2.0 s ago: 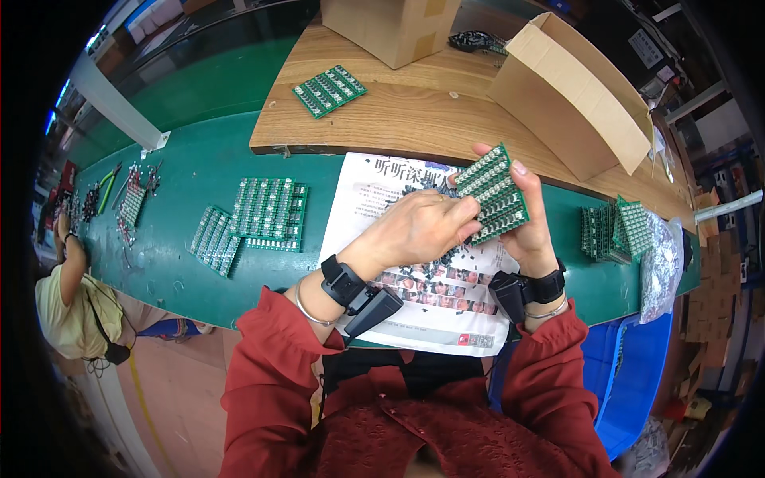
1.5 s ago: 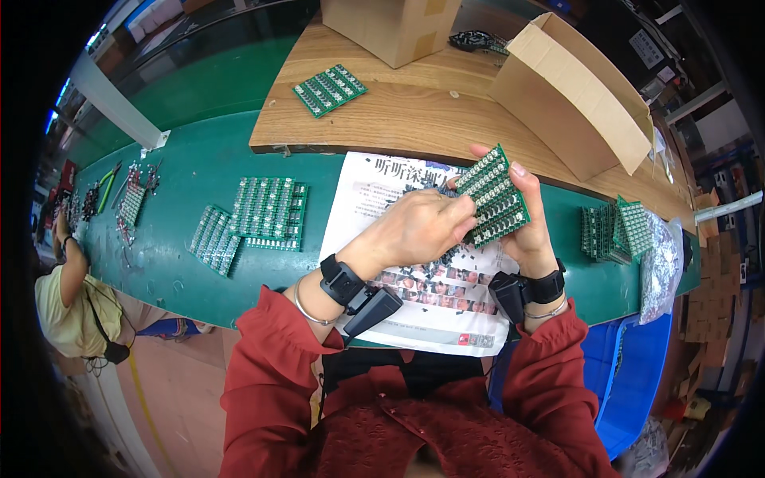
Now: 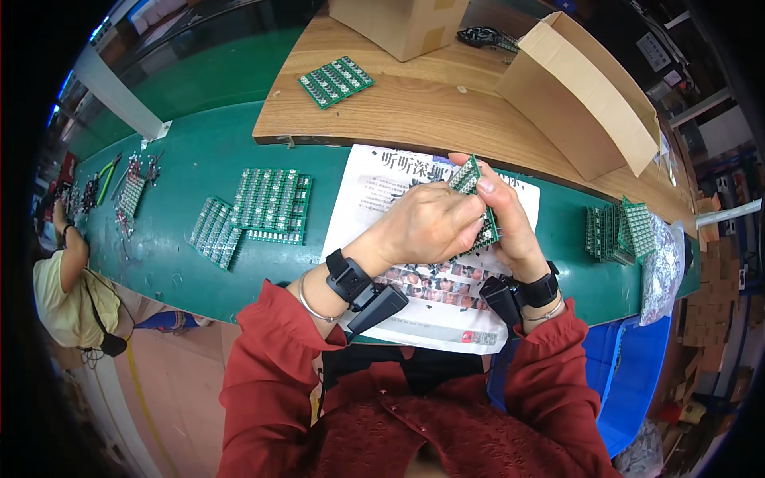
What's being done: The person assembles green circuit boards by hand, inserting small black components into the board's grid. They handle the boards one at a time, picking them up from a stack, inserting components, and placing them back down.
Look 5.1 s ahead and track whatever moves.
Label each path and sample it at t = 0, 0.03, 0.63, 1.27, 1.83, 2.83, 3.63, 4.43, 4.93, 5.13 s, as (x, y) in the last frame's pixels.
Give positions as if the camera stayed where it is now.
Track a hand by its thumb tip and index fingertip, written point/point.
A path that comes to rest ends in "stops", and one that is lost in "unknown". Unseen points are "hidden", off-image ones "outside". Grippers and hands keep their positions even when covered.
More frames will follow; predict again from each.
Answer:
green circuit board: (477, 201) (480, 202) (484, 191) (489, 188) (494, 187) (497, 185) (445, 191) (444, 203) stops
left hand: (474, 226)/(473, 216) (471, 225)/(472, 217) (481, 226)/(474, 214) (485, 231)/(477, 220) (486, 237)/(479, 222) (454, 219)/(458, 210) (439, 207)/(427, 134) (439, 205)/(445, 152) (440, 200)/(450, 152) (445, 224)/(443, 151)
right hand: (484, 176)/(456, 159) (485, 174)/(456, 159) (501, 162)/(461, 157) (514, 159)/(467, 153) (525, 154)/(466, 150) (527, 153)/(480, 147) (482, 174)/(473, 159) (482, 179)/(487, 153) (465, 188)/(472, 152) (470, 188)/(479, 151)

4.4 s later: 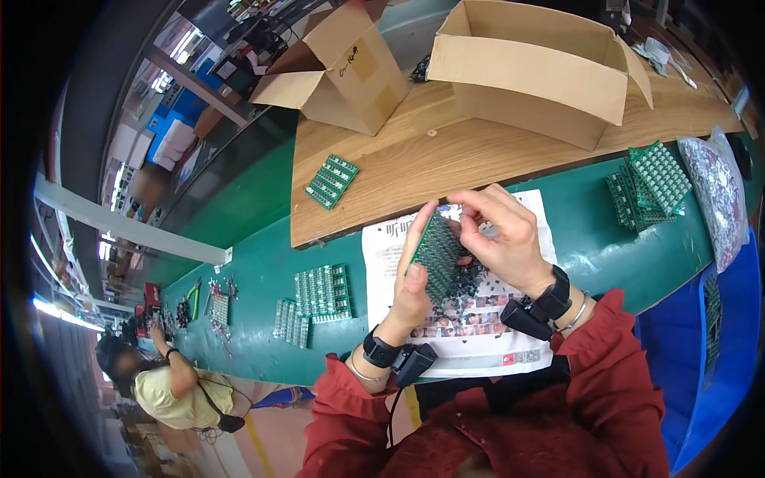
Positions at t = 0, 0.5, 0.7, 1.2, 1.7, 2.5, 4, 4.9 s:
green circuit board: (436, 255) (436, 256) (438, 254) (430, 252) (421, 247) (422, 253) (407, 248) (415, 250)
left hand: (413, 268)/(433, 203) (408, 266)/(436, 202) (425, 280)/(430, 204) (394, 258)/(428, 196) (383, 250)/(420, 193) (378, 250)/(420, 199) (356, 250)/(399, 192) (379, 255)/(404, 195)
right hand: (469, 215)/(457, 193) (461, 227)/(451, 194) (464, 226)/(449, 195) (457, 228)/(448, 187) (465, 230)/(448, 189) (460, 235)/(435, 202) (451, 239)/(444, 189) (453, 239)/(444, 198)

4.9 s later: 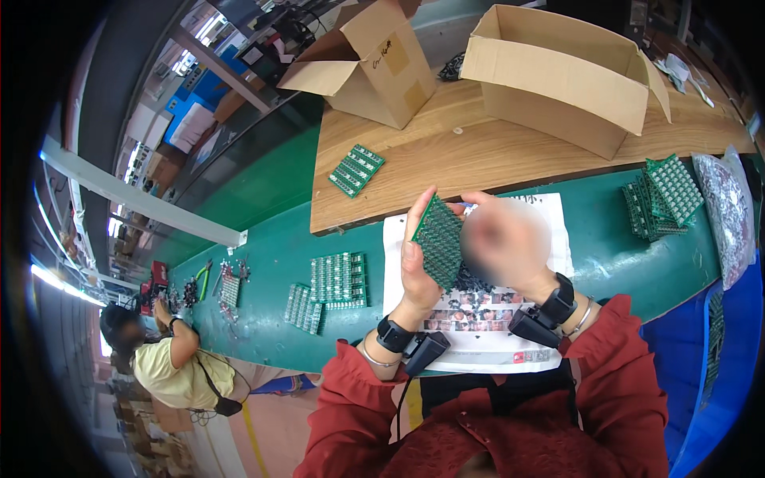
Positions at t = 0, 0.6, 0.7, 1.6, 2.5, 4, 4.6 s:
green circuit board: (438, 241) (447, 244) (448, 244) (452, 242) (461, 241) (451, 242) (445, 239)
left hand: (403, 242)/(429, 188) (426, 249)/(445, 193) (428, 251)/(445, 193) (442, 255)/(446, 194) (458, 265)/(454, 195) (443, 258)/(444, 191) (427, 246)/(438, 187)

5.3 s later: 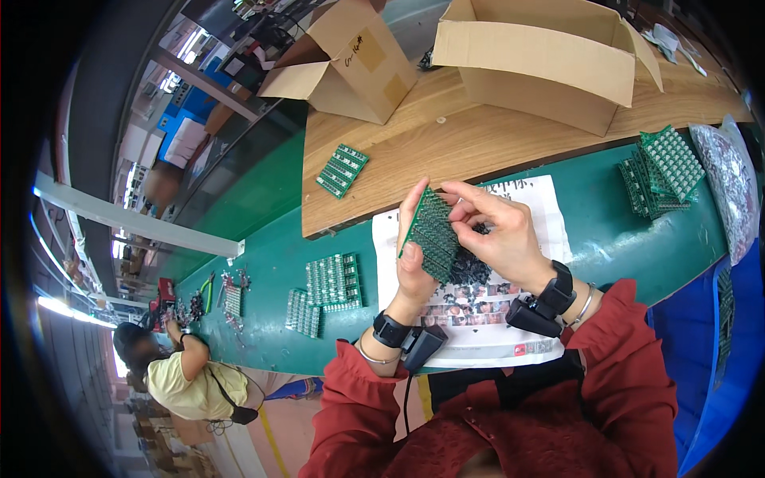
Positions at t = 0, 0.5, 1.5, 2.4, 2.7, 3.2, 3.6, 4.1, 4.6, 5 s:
green circuit board: (432, 233) (428, 233) (426, 231) (433, 232) (435, 232) (443, 235) (447, 239) (446, 236) (445, 242) (437, 238)
left hand: (407, 246)/(424, 179) (396, 243)/(415, 181) (389, 239)/(410, 180) (424, 247)/(421, 180) (426, 250)/(422, 183) (448, 261)/(427, 183) (451, 279)/(441, 190) (438, 272)/(433, 186) (436, 273)/(429, 186) (418, 259)/(433, 184)

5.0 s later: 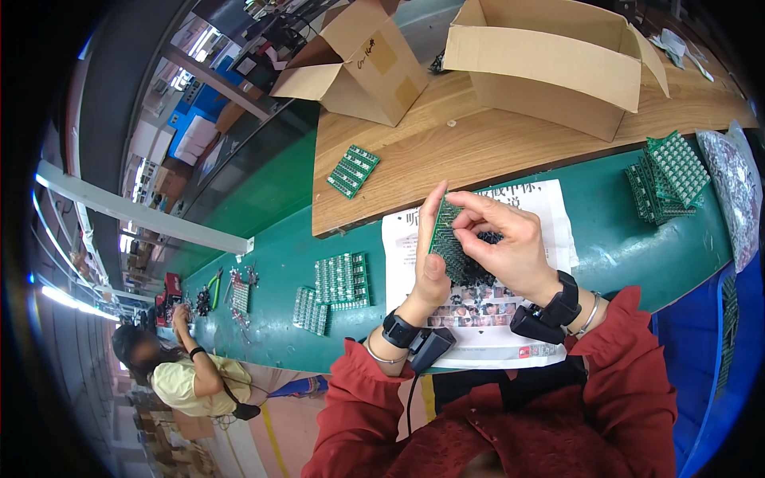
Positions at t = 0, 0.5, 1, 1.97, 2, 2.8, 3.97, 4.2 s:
green circuit board: (446, 239) (441, 235) (439, 232) (432, 231) (432, 231) (428, 230) (439, 232) (440, 231)
left hand: (426, 259)/(442, 186) (411, 254)/(433, 182) (401, 249)/(429, 180) (382, 231)/(424, 179) (382, 231)/(424, 179) (378, 234)/(409, 183) (412, 241)/(427, 181) (407, 241)/(426, 180)
right hand: (463, 231)/(452, 194) (461, 234)/(449, 202) (462, 238)/(448, 207) (460, 239)/(447, 210) (460, 239)/(446, 211) (459, 243)/(447, 219) (459, 236)/(449, 206) (463, 234)/(453, 203)

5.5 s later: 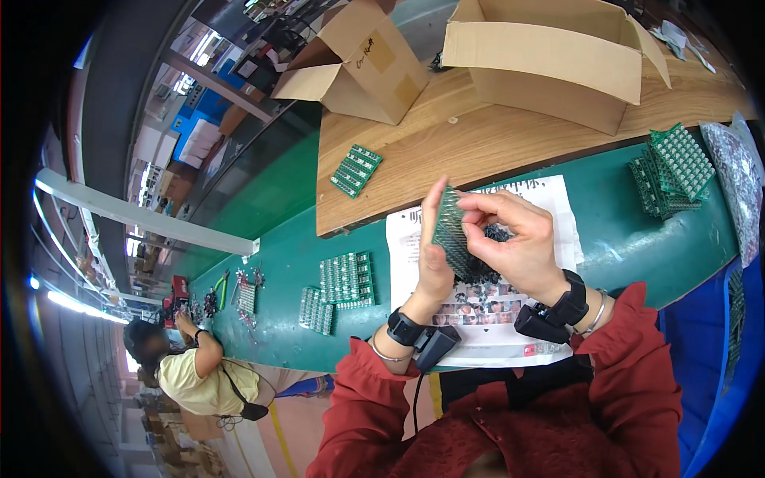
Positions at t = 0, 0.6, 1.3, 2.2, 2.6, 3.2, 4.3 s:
green circuit board: (449, 231) (450, 235) (446, 231) (441, 231) (435, 226) (432, 227) (443, 229)
left hand: (425, 254)/(437, 179) (428, 262)/(443, 178) (419, 254)/(438, 177) (406, 246)/(438, 177) (384, 236)/(426, 176) (377, 237)/(420, 175) (424, 265)/(429, 175)
right hand: (471, 226)/(461, 197) (460, 237)/(451, 199) (463, 240)/(449, 207) (460, 237)/(446, 200) (460, 239)/(447, 202) (462, 245)/(444, 212) (457, 240)/(447, 203)

